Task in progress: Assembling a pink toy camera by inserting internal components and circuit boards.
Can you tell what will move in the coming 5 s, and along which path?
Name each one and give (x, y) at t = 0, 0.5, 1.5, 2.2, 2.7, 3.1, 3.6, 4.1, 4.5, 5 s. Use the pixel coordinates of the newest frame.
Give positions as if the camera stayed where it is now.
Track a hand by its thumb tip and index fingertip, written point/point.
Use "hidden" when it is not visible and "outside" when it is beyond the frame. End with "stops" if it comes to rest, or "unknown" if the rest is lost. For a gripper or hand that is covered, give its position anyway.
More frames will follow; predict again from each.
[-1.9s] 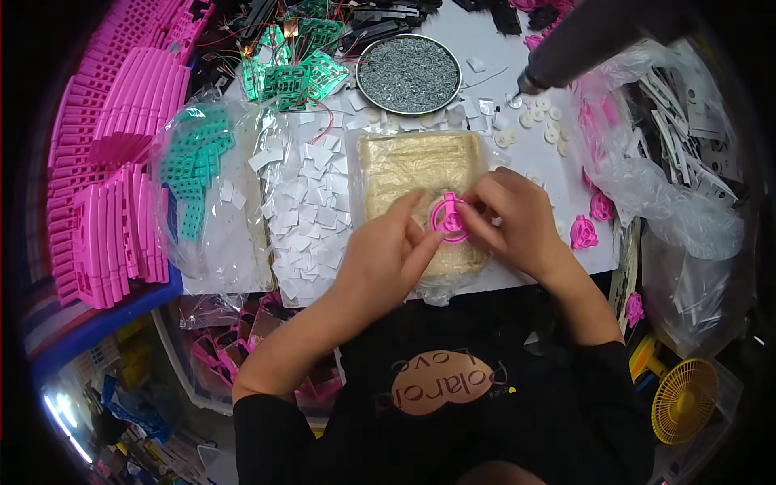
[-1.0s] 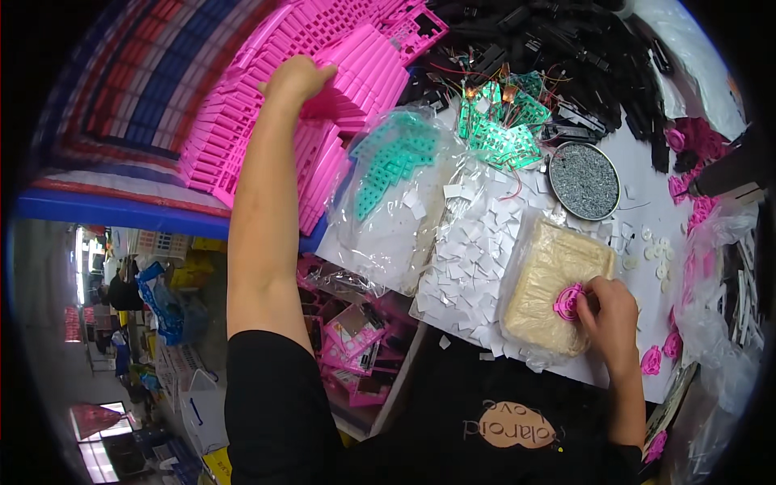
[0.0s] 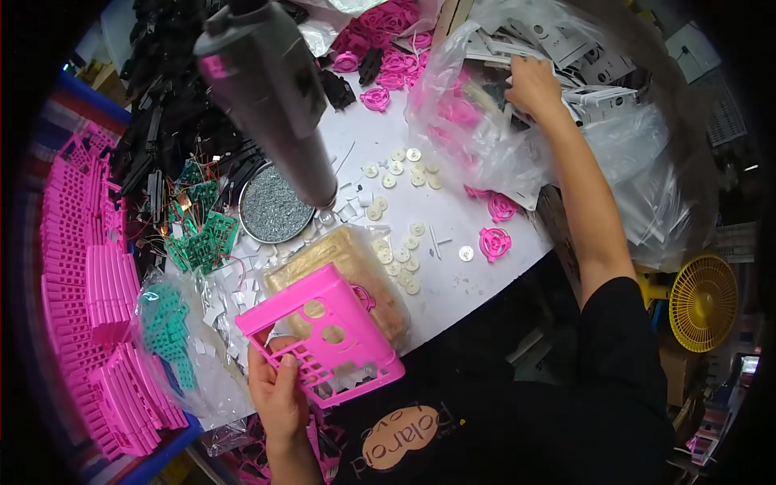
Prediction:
pink toy housing panel: (320, 333) (333, 318) (305, 298) (303, 310) (297, 318) (282, 324) (276, 327) (297, 308) (317, 304) (322, 300)
gray printed faceplate: (509, 51) (535, 80) (288, 332) (286, 343) (288, 339) (275, 347) (271, 351) (285, 330) (303, 328) (310, 327)
left hand: (289, 352)/(264, 316) (302, 349)/(273, 308) (293, 359)/(218, 330) (283, 356)/(223, 333) (260, 359)/(221, 335) (211, 356)/(208, 326) (202, 362)/(215, 333) (225, 357)/(258, 337) (248, 350)/(278, 352) (268, 354)/(273, 349)
right hand: (511, 81)/(513, 66) (573, 57)/(577, 53) (319, 334)/(305, 279) (323, 352)/(306, 299) (321, 338)/(300, 304) (348, 376)/(316, 329) (356, 380)/(315, 329) (354, 364)/(329, 311) (369, 361)/(338, 302) (330, 334)/(322, 267)

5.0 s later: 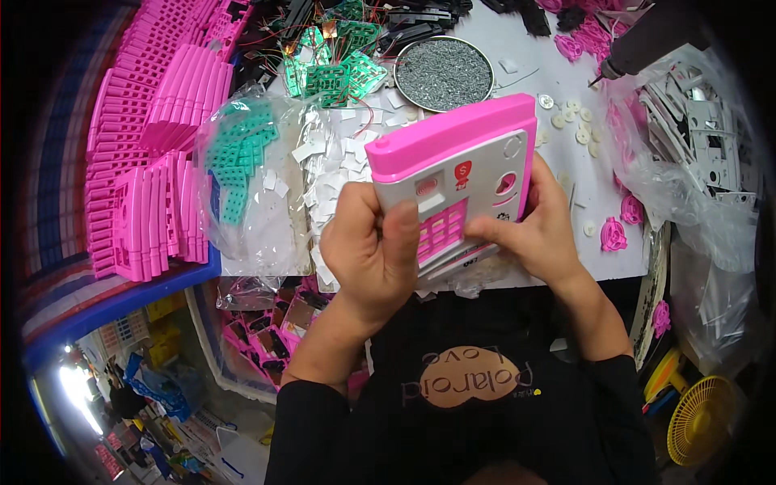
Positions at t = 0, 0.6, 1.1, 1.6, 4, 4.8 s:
pink toy housing panel: (453, 188) (456, 206) (457, 196) stops
gray printed faceplate: (457, 204) (445, 242) (450, 230) hidden hidden hidden
small white plastic disc: (536, 137) (536, 137) (536, 137) (533, 140) (479, 207) (479, 207)
electric screwdriver: (655, 36) (655, 36) hidden hidden (625, 49) (597, 180)
left hand: (409, 206)/(401, 206) (396, 262)/(421, 242) (403, 266)/(430, 235) (446, 268)/(456, 229) (460, 88)/(448, 87) (482, 228)/(486, 221)
right hand: (466, 224)/(488, 154) (517, 234)/(500, 189) (520, 219)/(497, 180) (542, 143)/(536, 130) (663, 30)/outside (592, 224)/(569, 113)

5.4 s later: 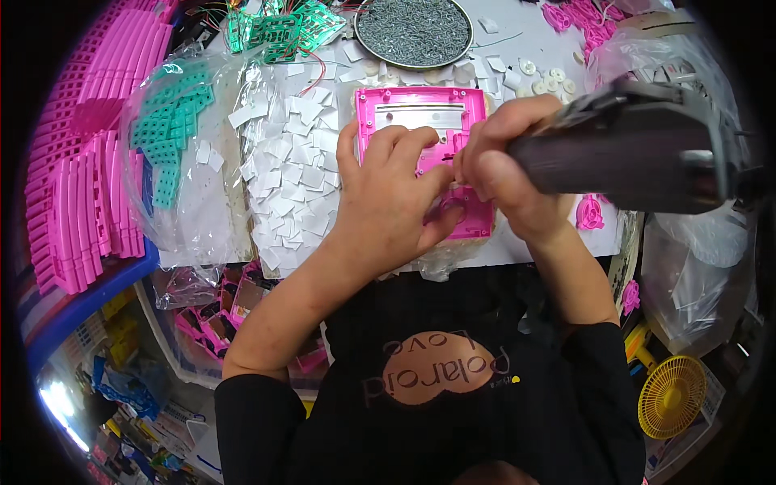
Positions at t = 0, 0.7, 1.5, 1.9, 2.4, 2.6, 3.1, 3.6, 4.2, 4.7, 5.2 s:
electric screwdriver: (612, 155) (662, 153) (685, 54) stops
teal rubber keypad: hidden hidden (174, 144) (244, 184) (347, 97) (409, 171) (391, 160) stops
brown and green wired circuit board: hidden hidden hidden hidden hidden hidden (266, 37) (271, 37) (357, 1) (247, 99) (271, 120)
left hand: (450, 212)/(444, 178) (370, 149)/(364, 119) (168, 141)/(162, 133) (222, 168)/(227, 151) (208, 179)/(183, 163) (264, 192)/(235, 157) (311, 189)/(302, 158) (268, 52)/(229, 56) (348, 56)/(334, 21) (273, 124)/(275, 94) (285, 141)/(290, 112)
right hand: (466, 162)/(479, 129) (570, 160)/(569, 78) (692, 99)/(718, 86) (281, 191)/(277, 160) (365, 110)/(343, 81) (421, 176)/(394, 149) (407, 152)/(382, 117) (466, 213)/(453, 175) (369, 32)/(348, 16) (362, 71)/(341, 78) (382, 66)/(371, 72)

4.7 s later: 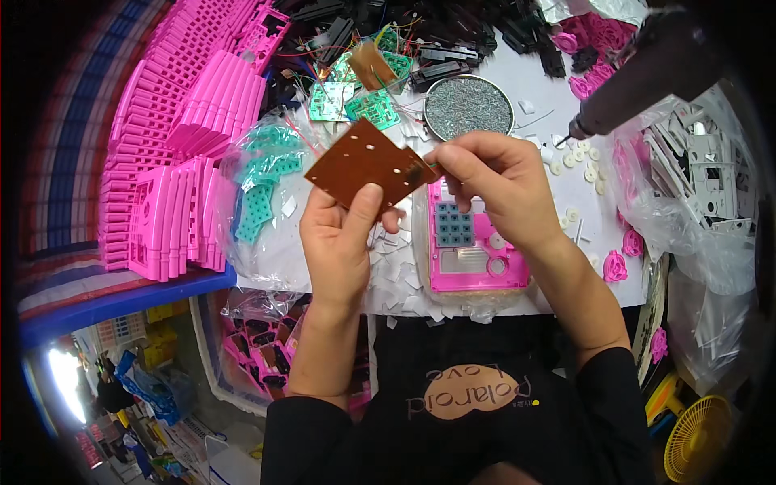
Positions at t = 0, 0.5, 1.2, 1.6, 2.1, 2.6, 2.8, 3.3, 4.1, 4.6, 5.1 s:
brown and green wired circuit board: (369, 170) (382, 186) (390, 202) (443, 245) (430, 283) (475, 302) (472, 231) (462, 223) (465, 218) (468, 213) (478, 214)
left hand: (378, 188)/(378, 166) (384, 201)/(388, 181) (394, 218)/(401, 170) (421, 257)/(419, 232) (414, 293)/(413, 282) (462, 330)/(472, 298) (452, 316)/(463, 281) (447, 327)/(459, 290) (413, 259)/(406, 246) (416, 255)/(413, 246) (438, 253)/(435, 242)
right hand: (440, 161)/(425, 163) (452, 157)/(444, 159) (444, 194)/(421, 193) (496, 235)/(483, 245) (663, 305)/(703, 254) (491, 298)/(485, 280) (479, 228)/(478, 216) (465, 217)/(476, 199) (470, 210)/(482, 199) (471, 204)/(482, 197) (481, 206)/(483, 195)

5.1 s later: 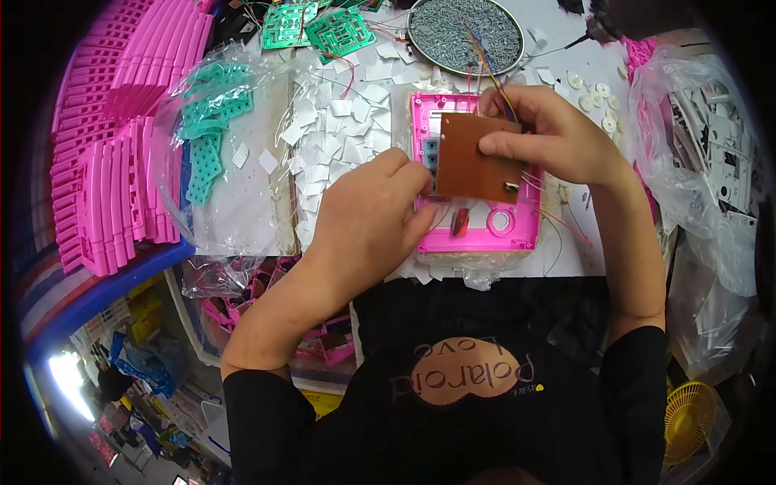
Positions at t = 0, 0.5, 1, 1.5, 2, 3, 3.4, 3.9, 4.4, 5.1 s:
electric screwdriver: (643, 17) (643, 17) (643, 17) (643, 17) (643, 17) hidden (665, 168) (648, 174) (625, 192) (733, 138)
brown and green wired circuit board: (479, 158) (472, 164) (456, 168) (448, 165) (443, 168) (456, 167) stops
left hand: (424, 204)/(420, 191) (406, 205)/(403, 187) (406, 206)/(415, 188) (424, 206)/(441, 181) (441, 37)/(434, 33) (457, 193)/(451, 188) (456, 194)/(451, 188) (466, 207)/(453, 178) (478, 241)/(436, 121) (452, 34)/(448, 31)
right hand: (481, 147)/(483, 133) (474, 157)/(482, 147) (458, 158)/(469, 132) (464, 232)/(456, 170) (449, 239)/(452, 173) unknown

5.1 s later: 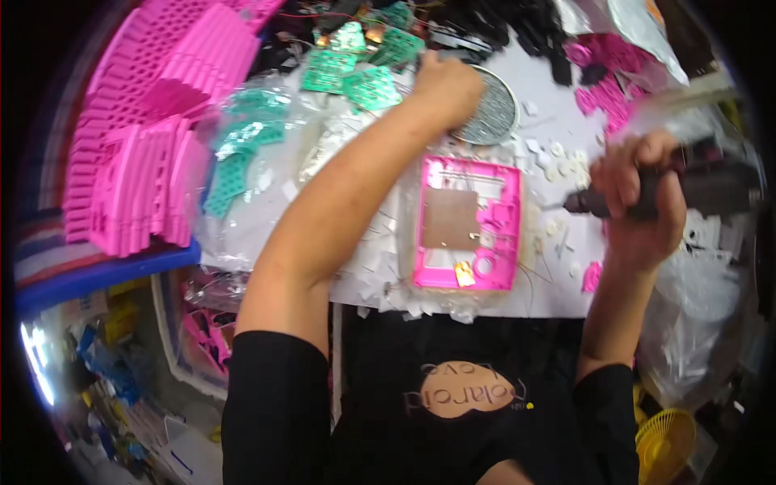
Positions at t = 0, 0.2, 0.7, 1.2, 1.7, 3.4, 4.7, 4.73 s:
electric screwdriver: (679, 192) (659, 190) (642, 177) (648, 255) (648, 232) (621, 242) (549, 125) (557, 122)
left hand: (467, 103)/(464, 100) (484, 94)/(484, 91) (520, 182)/(510, 173) (483, 263)/(471, 251) (475, 269)/(462, 259) (454, 258)/(443, 248) (439, 273)/(427, 247) (435, 271)/(421, 247)
right hand: (676, 187)/(643, 158) (647, 187)/(635, 163) (648, 158)/(644, 152) (630, 274)/(632, 228) (587, 237)/(585, 196) (589, 250)/(564, 198) (433, 162)/(444, 152) (435, 157)/(446, 147)

